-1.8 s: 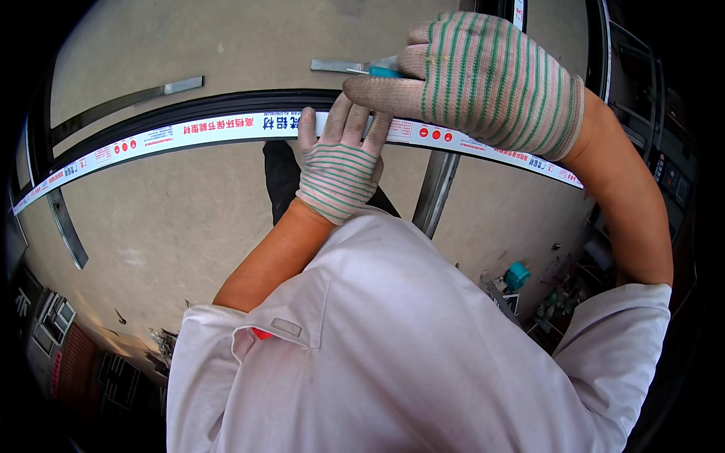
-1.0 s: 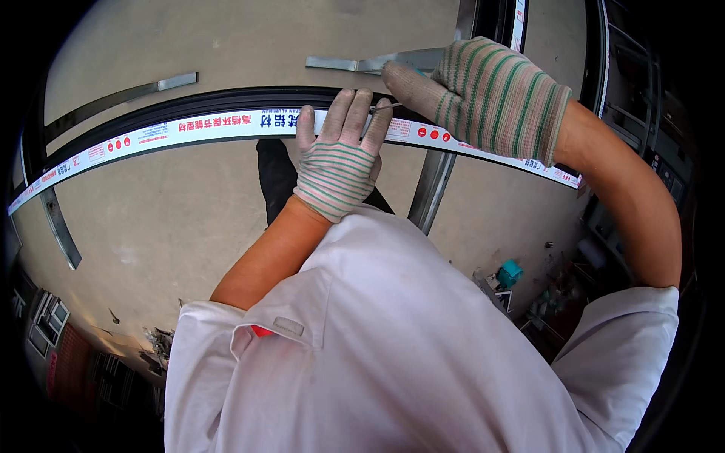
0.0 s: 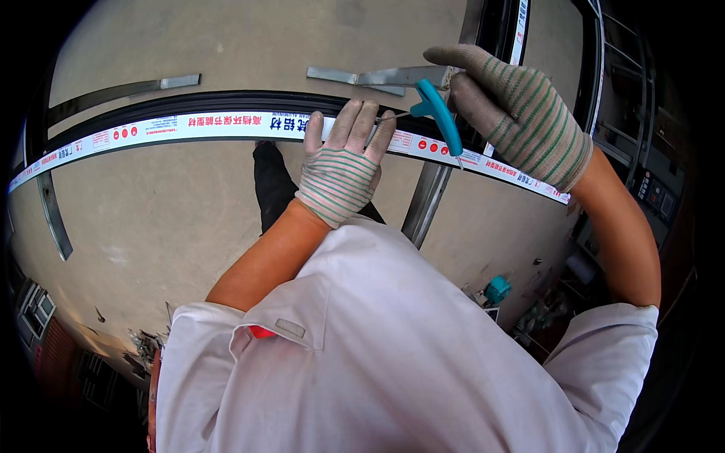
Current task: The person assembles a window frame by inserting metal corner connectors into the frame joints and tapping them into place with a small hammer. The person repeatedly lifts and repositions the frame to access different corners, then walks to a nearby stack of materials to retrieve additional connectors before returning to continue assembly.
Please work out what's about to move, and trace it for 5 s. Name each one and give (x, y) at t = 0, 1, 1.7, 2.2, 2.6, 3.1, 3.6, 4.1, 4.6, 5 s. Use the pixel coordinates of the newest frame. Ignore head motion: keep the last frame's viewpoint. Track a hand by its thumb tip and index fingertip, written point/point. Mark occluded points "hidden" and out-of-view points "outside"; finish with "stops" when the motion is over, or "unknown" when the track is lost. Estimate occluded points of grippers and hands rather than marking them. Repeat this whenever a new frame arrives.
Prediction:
teal T-handle hex key: (433, 110) (423, 100) (418, 101) (439, 101) (573, 42) (229, 100) (169, 102) (42, 142) hidden hidden
left hand: (366, 157)/(388, 119) (368, 156)/(388, 119) (368, 159)/(388, 120) (356, 174)/(387, 129) (326, 190)/(356, 159) (213, 111)/(258, 97) (142, 97)/(178, 84) (39, 140)/(46, 138) unknown
right hand: (446, 90)/(435, 70) (425, 113)/(409, 35) (418, 119)/(438, 97) (421, 81)/(437, 118) (547, 27)/(532, 56) (226, 119)/(248, 110) (208, 119)/(223, 90) (259, 92)/(275, 101) (261, 30)/(278, 42) unknown

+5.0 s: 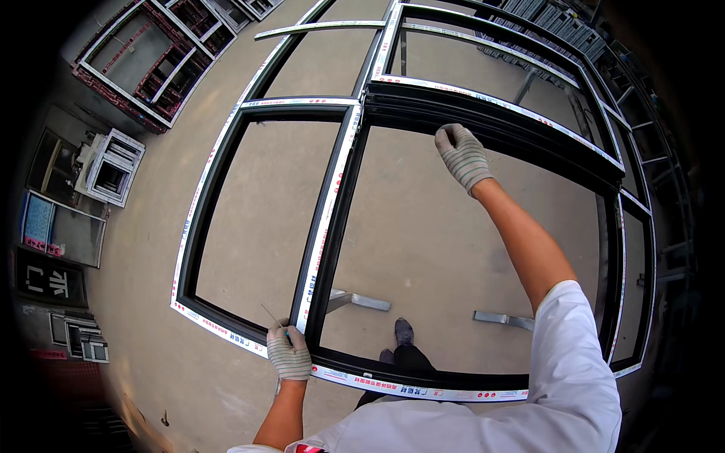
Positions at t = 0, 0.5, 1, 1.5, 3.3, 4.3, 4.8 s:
teal T-handle hex key: (282, 330) (292, 350) (296, 345) (296, 347) (263, 402) (302, 411) (340, 430)
black hinged window sash with handle: (504, 77) (481, 73) (488, 65) (504, 69) (515, 261) (482, 265) (470, 270)
left hand: (292, 329)/(292, 331) (297, 340)/(296, 341) (302, 340)/(299, 340) (300, 341)/(298, 343) (242, 386)/(271, 394) (287, 403)/(301, 400) (332, 426)/(341, 421)
right hand: (439, 133)/(443, 133) (386, 51)/(398, 55) (390, 51)/(402, 53) (382, 48)/(402, 59) (316, 354)/(319, 330) (502, 378)/(517, 375) (504, 382)/(518, 370)

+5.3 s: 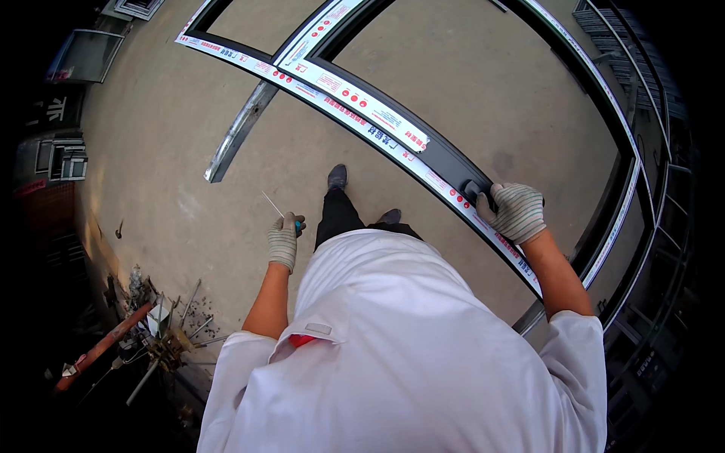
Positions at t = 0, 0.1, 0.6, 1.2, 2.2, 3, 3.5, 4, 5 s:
teal T-handle hex key: (296, 224) (297, 217) (326, 198) (440, 248) (475, 390) (519, 394) (565, 361) (589, 341) (653, 218)
black hinged window sash with handle: (481, 113) (482, 112) (495, 105) (517, 105) stops
left hand: (289, 211)/(299, 216) (292, 204)/(302, 209) (333, 183)/(339, 192) (432, 269)/(430, 267) (483, 402)/(483, 395) (602, 416)/(606, 411) unknown
right hand: (483, 198)/(501, 203) (483, 194)/(501, 205) (488, 187)/(497, 196) (440, 264)/(452, 258) (485, 402)/(480, 395) (529, 399)/(523, 397) (574, 363)/(568, 363) (597, 337)/(594, 339) (659, 215)/(657, 217)

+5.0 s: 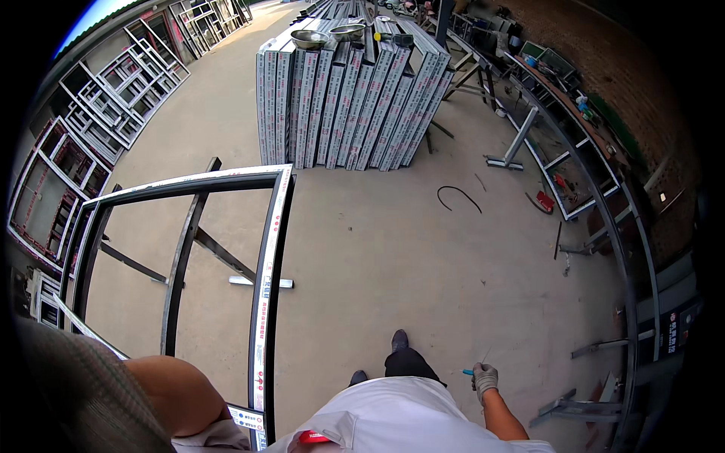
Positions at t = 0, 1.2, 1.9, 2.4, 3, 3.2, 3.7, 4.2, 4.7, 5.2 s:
teal T-handle hex key: (470, 371) (366, 84) (310, 44) (314, 47) (314, 47) (314, 47) hidden hidden hidden hidden
teal T-handle hex key: hidden hidden hidden hidden (345, 25) (332, 27) (370, 162) (410, 297) (416, 407) outside
left hand: outside/(94, 432) (338, 113)/(331, 117) (342, 140)/(338, 150) (354, 145)/(352, 155) (361, 155)/(360, 164) (358, 150)/(357, 159) (362, 172)/(363, 180) (418, 314)/(414, 308) (441, 420)/(435, 418) outside
right hand: (477, 362)/(474, 370) (367, 75)/(368, 81) (313, 37)/(314, 39) (342, 42)/(347, 42) (343, 16)/(346, 19) (330, 16)/(330, 21) (370, 165)/(368, 165) (409, 280)/(405, 290) (423, 408)/(428, 410) outside

